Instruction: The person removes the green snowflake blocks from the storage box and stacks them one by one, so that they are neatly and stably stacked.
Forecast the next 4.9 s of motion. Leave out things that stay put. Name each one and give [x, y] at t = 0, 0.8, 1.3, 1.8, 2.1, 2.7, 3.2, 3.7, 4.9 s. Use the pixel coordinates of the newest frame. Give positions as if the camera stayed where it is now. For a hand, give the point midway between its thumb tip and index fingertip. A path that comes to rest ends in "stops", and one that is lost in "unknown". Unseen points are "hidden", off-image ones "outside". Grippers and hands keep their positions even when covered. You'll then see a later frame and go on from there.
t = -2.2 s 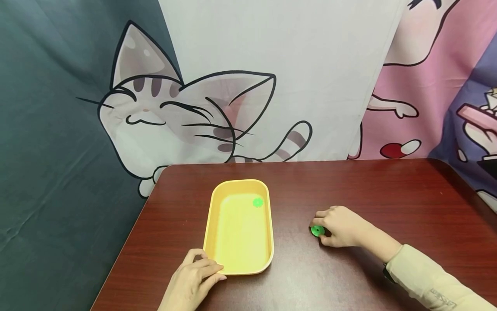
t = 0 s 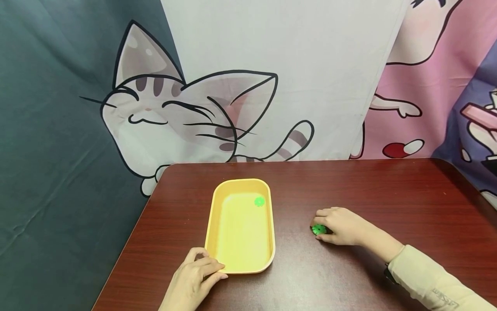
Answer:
green snowflake block: [259, 201] [259, 201] [259, 201] [259, 201] [259, 201] [259, 201] [257, 202] [256, 203] [268, 190]
right hand: [315, 233] [314, 229] [308, 209] [280, 193] [260, 193] [253, 201] [257, 201] [258, 202] [267, 194]

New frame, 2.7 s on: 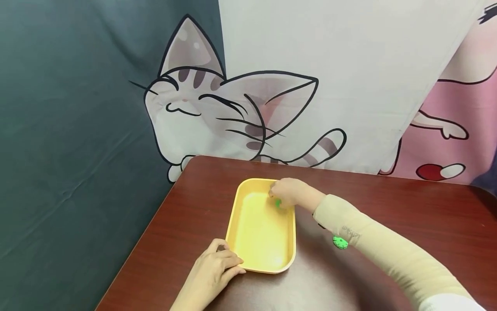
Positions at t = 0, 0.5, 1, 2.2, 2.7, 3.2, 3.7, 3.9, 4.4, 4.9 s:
green snowflake block: [279, 203] [278, 204] [278, 204] [293, 193] [326, 205] [340, 227] [341, 239] [341, 240] [342, 240] hidden
right hand: [277, 202] [281, 202] [281, 203] [295, 197] [330, 210] [343, 232] [345, 243] stops

